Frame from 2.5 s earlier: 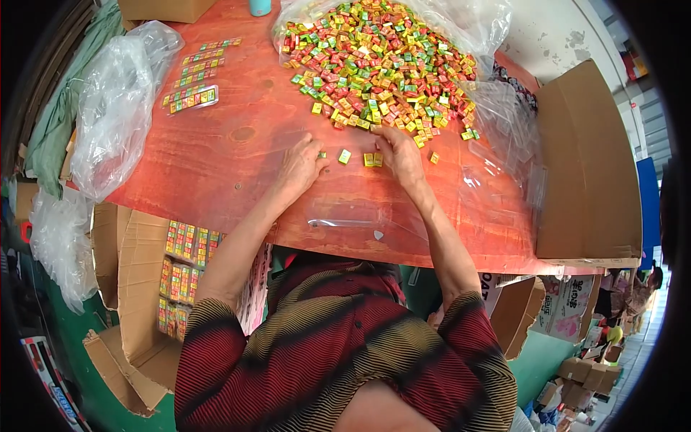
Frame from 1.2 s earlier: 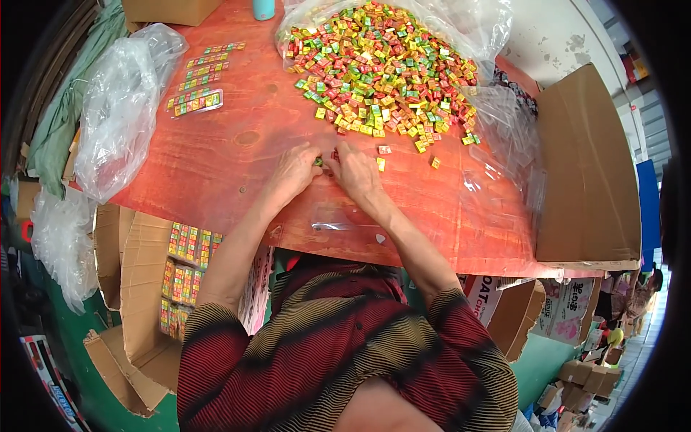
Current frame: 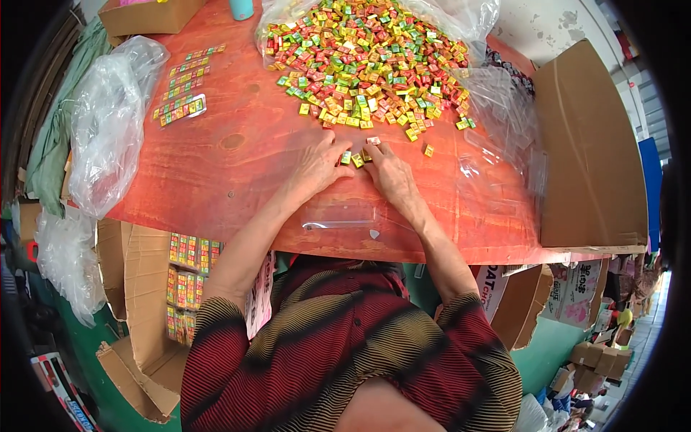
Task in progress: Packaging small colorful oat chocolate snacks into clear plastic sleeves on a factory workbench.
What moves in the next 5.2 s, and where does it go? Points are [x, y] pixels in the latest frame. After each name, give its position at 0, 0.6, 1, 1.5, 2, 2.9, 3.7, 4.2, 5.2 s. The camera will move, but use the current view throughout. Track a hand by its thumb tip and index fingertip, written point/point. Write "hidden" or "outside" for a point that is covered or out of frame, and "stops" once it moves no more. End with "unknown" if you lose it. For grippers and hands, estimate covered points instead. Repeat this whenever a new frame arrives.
clear plastic sleeve: [340, 216] [340, 216] [340, 216] [340, 216] [340, 216] [340, 216] [336, 210] [313, 199] [253, 180]
clear plastic sleeve: hidden hidden hidden hidden hidden hidden hidden [400, 212] [378, 214]
row of colorful wrapped snacks: [355, 159] [360, 157] [340, 153] [354, 158] [375, 163] [374, 164] [337, 212] [313, 201] [253, 179]
left hand: [353, 176]/[351, 147] [355, 169]/[353, 151] [338, 164]/[337, 147] [349, 169]/[350, 152] [359, 177]/[365, 152] [359, 169]/[362, 156] [330, 242]/[317, 209] [325, 227]/[320, 194] [334, 153]/[337, 128]
right hand: [370, 166]/[369, 149] [367, 145]/[374, 134] [361, 162]/[366, 144] [362, 172]/[361, 149] [419, 159]/[419, 150] [387, 174]/[386, 160] [344, 247]/[356, 208] [379, 231]/[379, 214] [391, 154]/[392, 142]

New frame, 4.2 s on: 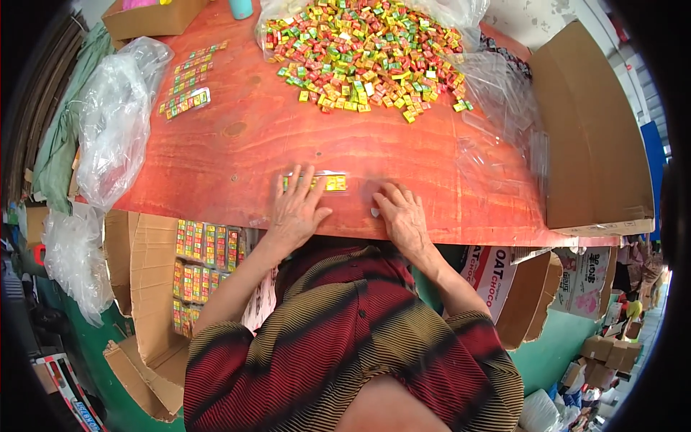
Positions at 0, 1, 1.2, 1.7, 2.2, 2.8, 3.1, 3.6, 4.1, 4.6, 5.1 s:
clear plastic sleeve: [314, 184] [256, 165] stops
clear plastic sleeve: [402, 194] [380, 197] stops
row of colorful wrapped snacks: [314, 184] [256, 164] stops
row of colorful wrapped snacks: hidden [350, 132] [351, 132] [349, 137] [363, 140] [371, 143] [374, 142] [377, 142] [386, 143] stops
left hand: [328, 212]/[322, 179] [335, 140]/[336, 115] [339, 138]/[342, 117] [340, 147]/[341, 130] [356, 149]/[358, 122] [366, 153]/[367, 136] [372, 152]/[375, 132] [375, 154]/[378, 137] [373, 155]/[377, 138] [374, 151]/[378, 134] [374, 159]/[377, 142]
right hand: [381, 214]/[381, 197] [391, 139]/[390, 127] [359, 146]/[367, 126] [367, 142]/[368, 128] [377, 153]/[382, 135] [394, 156]/[395, 149] [389, 148]/[394, 141] [401, 135]/[405, 129] [409, 156]/[412, 145] [405, 150]/[410, 144] [399, 163]/[398, 146]

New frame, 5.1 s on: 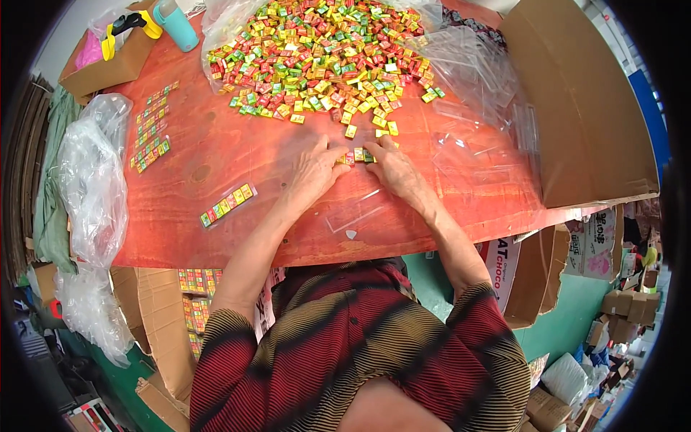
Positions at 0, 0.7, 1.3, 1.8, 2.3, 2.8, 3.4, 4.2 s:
clear plastic sleeve: [357, 211] [357, 211] [357, 211] [351, 212] [343, 202] [342, 200] [242, 228] [204, 220]
row of colorful wrapped snacks: [356, 156] [358, 154] [356, 160] [352, 212] [342, 203] [342, 201] [242, 229] [203, 219]
left hand: [347, 170]/[347, 151] [348, 167]/[348, 147] [352, 173]/[350, 155] [356, 233]/[346, 207] [352, 237]/[332, 202] [351, 236]/[340, 199] [268, 215]/[243, 188] [340, 219]/[336, 192]
right hand: [374, 168]/[370, 150] [378, 168]/[377, 146] [370, 171]/[363, 152] [384, 218]/[376, 195] [365, 246]/[373, 197] [355, 236]/[361, 193] [356, 208]/[352, 180] [374, 199]/[374, 183]

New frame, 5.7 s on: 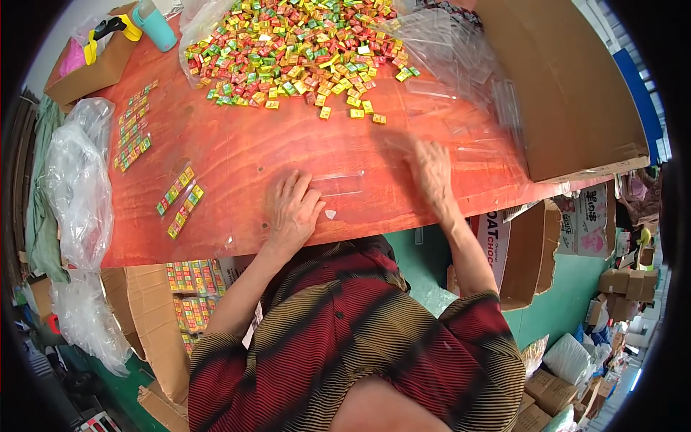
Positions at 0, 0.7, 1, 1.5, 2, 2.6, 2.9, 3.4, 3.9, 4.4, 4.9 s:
clear plastic sleeve: [335, 184] [307, 192] stops
clear plastic sleeve: hidden [463, 162] [411, 165] [371, 158] hidden hidden hidden hidden hidden hidden hidden
row of colorful wrapped snacks: hidden hidden hidden hidden hidden [305, 133] [290, 134] [305, 137] [302, 144] [293, 150] [293, 149]
left hand: [323, 204]/[318, 198] [302, 211]/[297, 197] [302, 207]/[296, 196] [252, 116]/[234, 101] [305, 124]/[300, 106] [303, 142]/[298, 124] [290, 142]/[288, 131] [301, 146]/[296, 130] [295, 154]/[293, 143] [296, 158]/[291, 151] [298, 155]/[295, 142]
right hand: [411, 159]/[413, 145] [449, 163]/[448, 153] [410, 171]/[412, 157] [352, 161]/[343, 138] [316, 119]/[307, 102] [325, 139]/[316, 125] [309, 144]/[298, 131] [330, 132]/[323, 122] [330, 135]/[321, 127] [330, 154]/[323, 142] [334, 133]/[324, 119]

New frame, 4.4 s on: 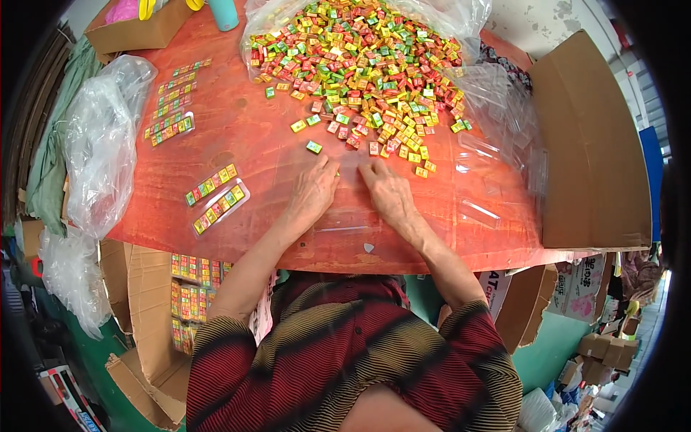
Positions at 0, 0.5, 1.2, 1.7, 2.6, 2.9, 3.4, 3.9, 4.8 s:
row of colorful wrapped snacks: [338, 172] [339, 170] [323, 170] [321, 172] [345, 171] [344, 170] [352, 173] [360, 174] [365, 178]
left hand: [339, 180]/[337, 172] [342, 177]/[342, 165] [326, 177]/[326, 160] [325, 179]/[325, 158] [341, 185]/[342, 162] [336, 182]/[340, 160] [349, 186]/[351, 160] [366, 189]/[368, 170] [362, 188]/[364, 171]
right hand: [372, 183]/[368, 170] [380, 164]/[374, 148] [344, 154]/[342, 145] [335, 160]/[333, 146] [368, 182]/[365, 162] [364, 182]/[360, 164] [362, 184]/[357, 157] [405, 178]/[405, 170] [411, 178]/[412, 164]

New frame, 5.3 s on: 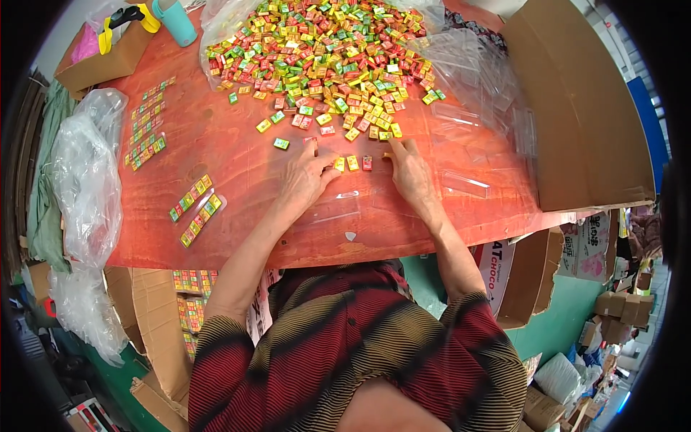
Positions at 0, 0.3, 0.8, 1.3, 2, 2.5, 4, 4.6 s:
clear plastic sleeve: [326, 207] [326, 207] [326, 207] [326, 207] [318, 207] [315, 205] [199, 216] [195, 221]
clear plastic sleeve: hidden hidden hidden hidden [406, 205] [406, 205] [367, 197] [349, 202]
row of colorful wrapped snacks: [340, 164] [342, 164] [345, 165] [338, 170] [318, 207] [316, 204] [199, 215] [195, 221]
left hand: [338, 175]/[337, 157] [339, 175]/[338, 157] [339, 175]/[338, 158] [336, 178]/[333, 164] [325, 242]/[304, 205] [323, 237]/[291, 201] [217, 219]/[200, 196] [346, 224]/[343, 203]
right hand: [393, 158]/[392, 145] [389, 162]/[387, 148] [367, 175]/[363, 151] [355, 177]/[349, 160] [341, 250]/[344, 203] [340, 247]/[345, 199] [369, 206]/[372, 181] [417, 195]/[419, 186]

